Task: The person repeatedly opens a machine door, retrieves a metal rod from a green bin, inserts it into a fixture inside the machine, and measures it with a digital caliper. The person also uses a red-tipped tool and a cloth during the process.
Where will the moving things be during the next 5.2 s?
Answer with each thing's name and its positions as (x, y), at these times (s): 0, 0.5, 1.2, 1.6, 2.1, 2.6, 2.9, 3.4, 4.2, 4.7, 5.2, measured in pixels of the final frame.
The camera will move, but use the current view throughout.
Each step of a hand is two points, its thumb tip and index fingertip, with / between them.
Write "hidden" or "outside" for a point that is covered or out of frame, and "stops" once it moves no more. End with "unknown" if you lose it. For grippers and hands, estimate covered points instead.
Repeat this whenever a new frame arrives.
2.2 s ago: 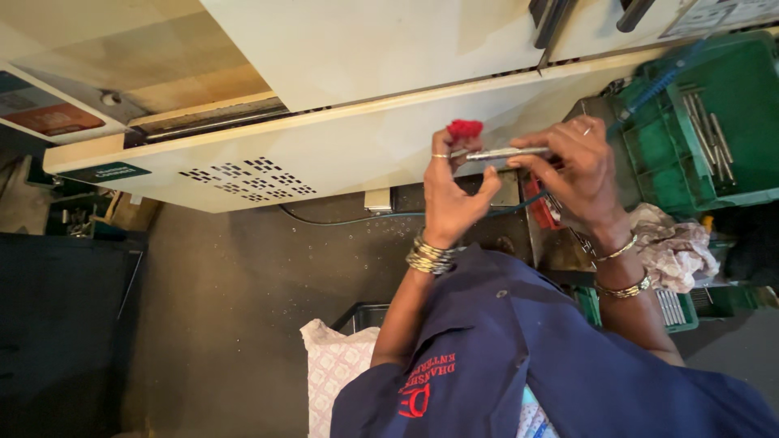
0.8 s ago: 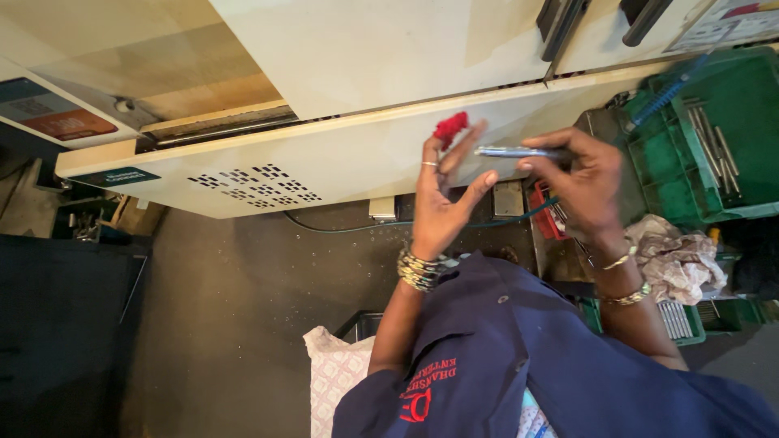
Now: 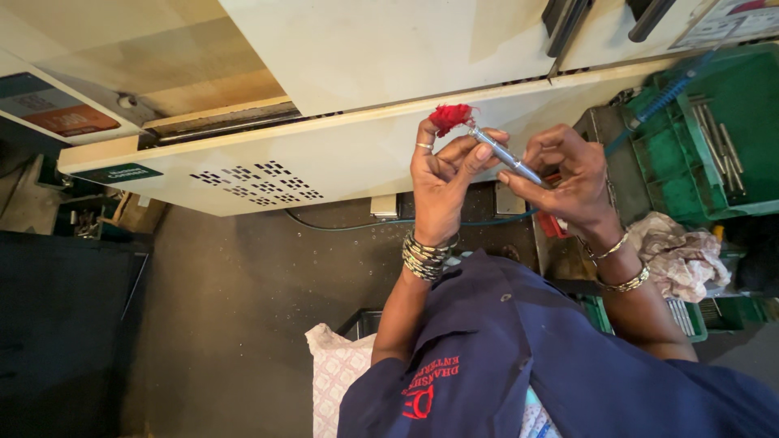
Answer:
machined metal rod: (508, 157) (505, 154) (489, 153) (528, 176) (539, 144) (581, 102) (516, 99) (375, 145) (338, 180) (344, 186) (352, 181)
blue air blow gun: (667, 95) (667, 95) (667, 95) (667, 95) (667, 95) (682, 78) (691, 68) (510, 160) (448, 184) (445, 191) (437, 184)
left hand: (486, 149)/(462, 116) (489, 152)/(468, 117) (485, 158)/(463, 128) (517, 177)/(507, 152) (557, 136)/(573, 119) (566, 101)/(598, 64) (532, 77)/(542, 55) (337, 141)/(353, 146) (304, 181)/(318, 184) (304, 188)/(313, 181) (320, 179)/(328, 169)
right hand: (506, 176)/(531, 154) (514, 171)/(543, 181) (508, 173)/(504, 137) (532, 162)/(516, 126) (538, 160)/(552, 131) (635, 70)/(677, 82) (671, 45)/(700, 52) (505, 184)/(491, 163) (447, 206)/(438, 191) (444, 214)/(440, 200) (434, 205)/(439, 195)

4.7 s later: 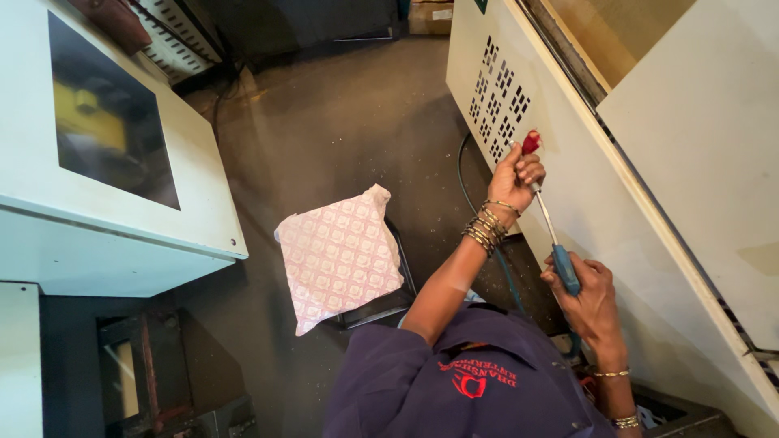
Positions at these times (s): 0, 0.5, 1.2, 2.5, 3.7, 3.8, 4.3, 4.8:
machined metal rod: (528, 174) (535, 180) (558, 144) (535, 168) (556, 181) (526, 155) (574, 194) (658, 356)
blue air blow gun: (564, 266) (566, 258) (619, 296) (569, 274) (558, 289) (567, 304) outside outside
left hand: (515, 137)/(525, 143) (528, 149)/(540, 153) (566, 149)/(577, 132) (518, 142)/(540, 127) (541, 158)/(567, 140) (517, 140)/(533, 122) (567, 174)/(594, 159) (658, 356)/(700, 372)
right hand: (539, 271)/(549, 266) (543, 260)/(552, 265) (591, 292)/(600, 282) (549, 281)/(563, 261) (544, 292)/(566, 277) (558, 305)/(589, 295) outside outside

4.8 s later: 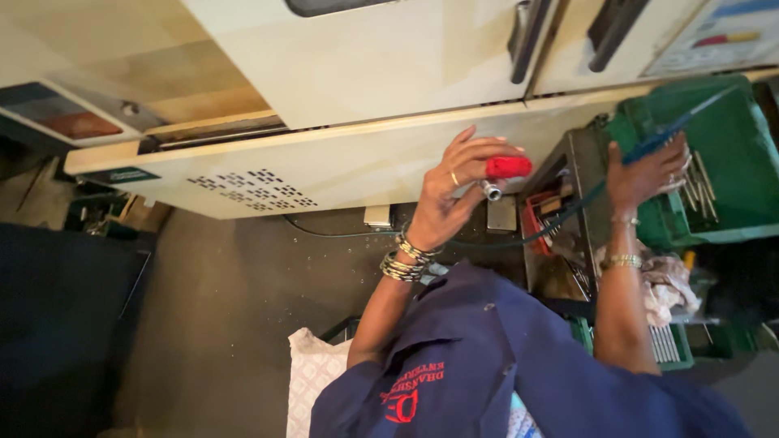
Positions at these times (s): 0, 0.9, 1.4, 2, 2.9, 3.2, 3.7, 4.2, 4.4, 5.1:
machined metal rod: (492, 190) (492, 179) outside outside hidden hidden hidden hidden hidden hidden
plain metal rod: hidden hidden hidden hidden hidden hidden (723, 129) outside outside outside
left hand: (493, 188)/(509, 169) (509, 187)/(517, 161) (490, 39)/(466, 5) outside (534, 0)/outside (538, 1)/outside outside stops
right hand: (603, 134)/(701, 118) (495, 199)/(499, 172) (768, 140)/(769, 135) outside (681, 164)/(693, 162) (688, 162)/(691, 162) (710, 141)/(725, 133) (767, 104)/outside outside/(774, 84) (757, 119)/(757, 107)

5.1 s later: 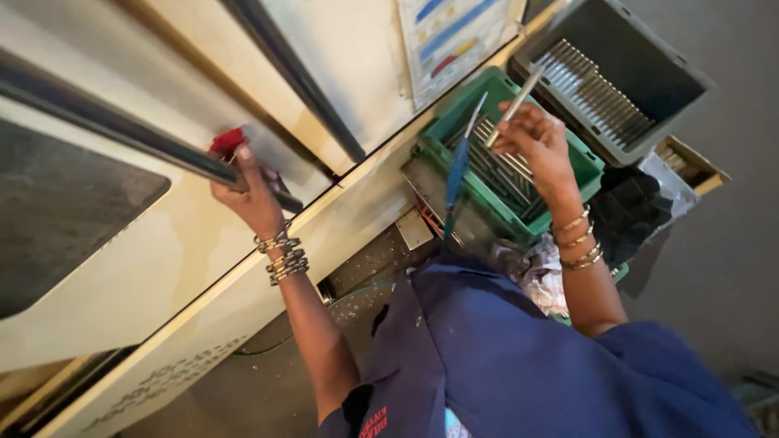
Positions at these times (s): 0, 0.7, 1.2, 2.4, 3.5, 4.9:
plain metal rod: (516, 105) (598, 77) hidden hidden hidden hidden
machined metal rod: hidden hidden (596, 74) (556, 288) (496, 277) hidden
crumpled pinkish-white cloth: (536, 271) (536, 271) (536, 271) (536, 271) (513, 280) (508, 330)
left hand: (244, 147)/(241, 142) (240, 146)/(236, 149) (241, 149)/(238, 154) (351, 263)/(328, 248) (514, 277)/(524, 280) (531, 285)/(540, 307)
right hand: (507, 129)/(503, 113) (578, 59)/(619, 39) (573, 71)/(617, 54) (539, 292)/(562, 284) (542, 284)/(541, 267) (519, 334)/(500, 317)

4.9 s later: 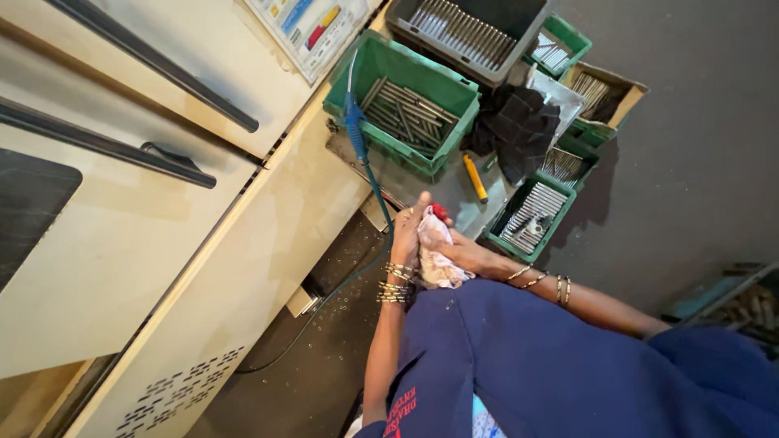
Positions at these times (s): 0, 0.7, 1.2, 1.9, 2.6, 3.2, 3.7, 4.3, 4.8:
machined metal rod: hidden (351, 246) (412, 254) (417, 248) (374, 225) (342, 229) (324, 254) (295, 273) (312, 265)
crumpled pinkish-white cloth: (438, 252) (452, 201) stops
green digital caliper: hidden hidden hidden (543, 89) outside (373, 166) (354, 194) (339, 213) (338, 198)
left hand: (423, 194)/(440, 212) (301, 244)/(318, 222) (387, 223)/(396, 219) (403, 218)/(409, 220) (354, 215)/(375, 201) (332, 237)/(343, 202) (322, 251)/(326, 226) (295, 249)/(312, 240) (299, 275)/(312, 237)
right hand: (427, 239)/(416, 235) (466, 169)/(472, 149) (538, 85)/(549, 91) (529, 86)/(558, 96) outside (395, 192)/(349, 143) (380, 221)/(329, 172) (367, 219)/(344, 174) (373, 219)/(333, 170)

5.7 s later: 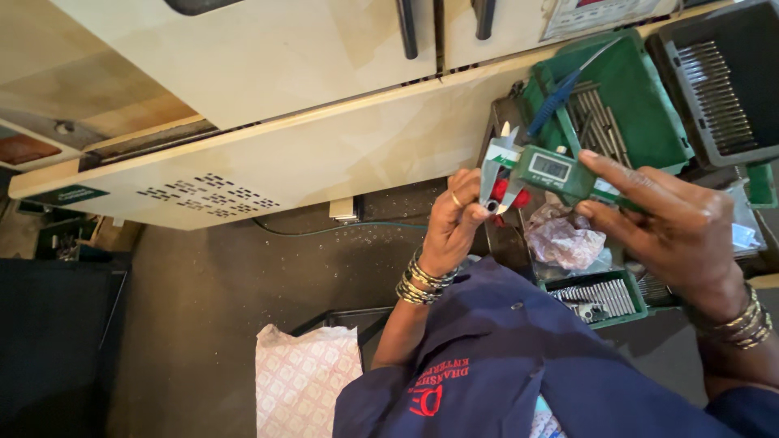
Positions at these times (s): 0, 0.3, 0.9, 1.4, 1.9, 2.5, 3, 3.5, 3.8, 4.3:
right hand: (582, 210)/(587, 152) (579, 216)/(588, 156) (580, 210)/(592, 152) (577, 200)/(592, 147) (582, 205)/(592, 144) (578, 205)/(585, 148) (576, 214)/(592, 153) (581, 214)/(593, 155) (574, 212)/(592, 149) (572, 194)/(586, 137)

